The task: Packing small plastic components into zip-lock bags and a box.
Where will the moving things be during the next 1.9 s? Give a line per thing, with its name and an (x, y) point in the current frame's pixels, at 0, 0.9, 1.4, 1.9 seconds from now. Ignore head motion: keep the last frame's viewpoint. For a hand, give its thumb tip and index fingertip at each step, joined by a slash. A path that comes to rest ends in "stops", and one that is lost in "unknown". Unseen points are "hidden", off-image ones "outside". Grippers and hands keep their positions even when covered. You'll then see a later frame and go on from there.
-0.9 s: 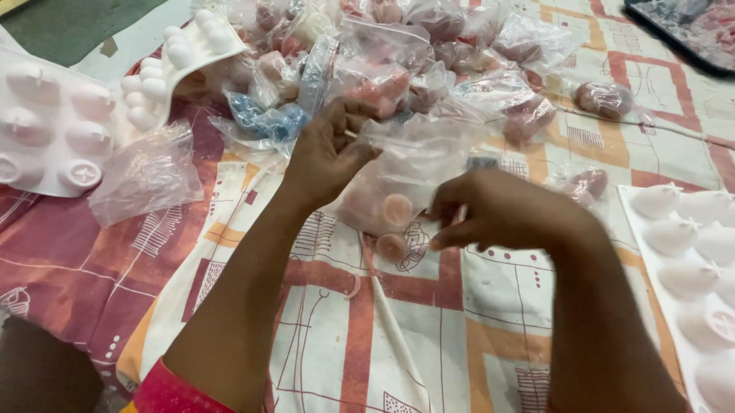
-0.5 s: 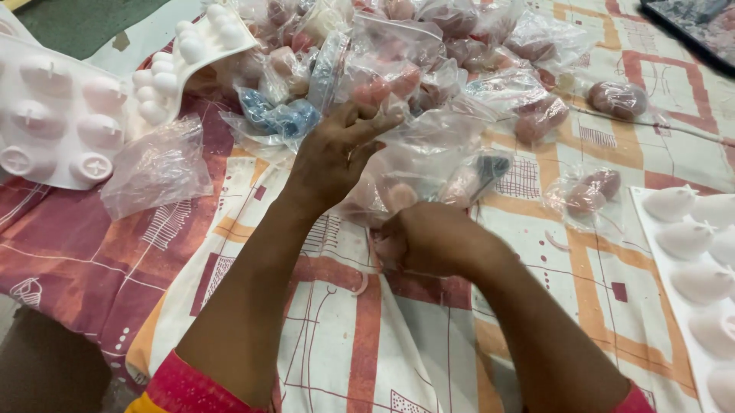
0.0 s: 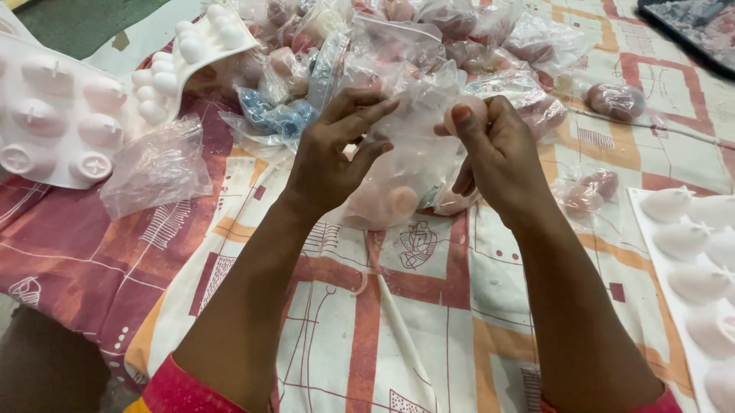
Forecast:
clear zip-lock bag with pink pieces: (402, 158) (400, 150) (396, 139) (408, 159)
left hand: (392, 147)/(396, 100) (361, 129)/(342, 90) (372, 159)/(370, 146) (371, 156)/(381, 146)
right hand: (461, 108)/(460, 125) (446, 164)/(476, 106) (431, 151)/(431, 143) (445, 153)/(440, 148)

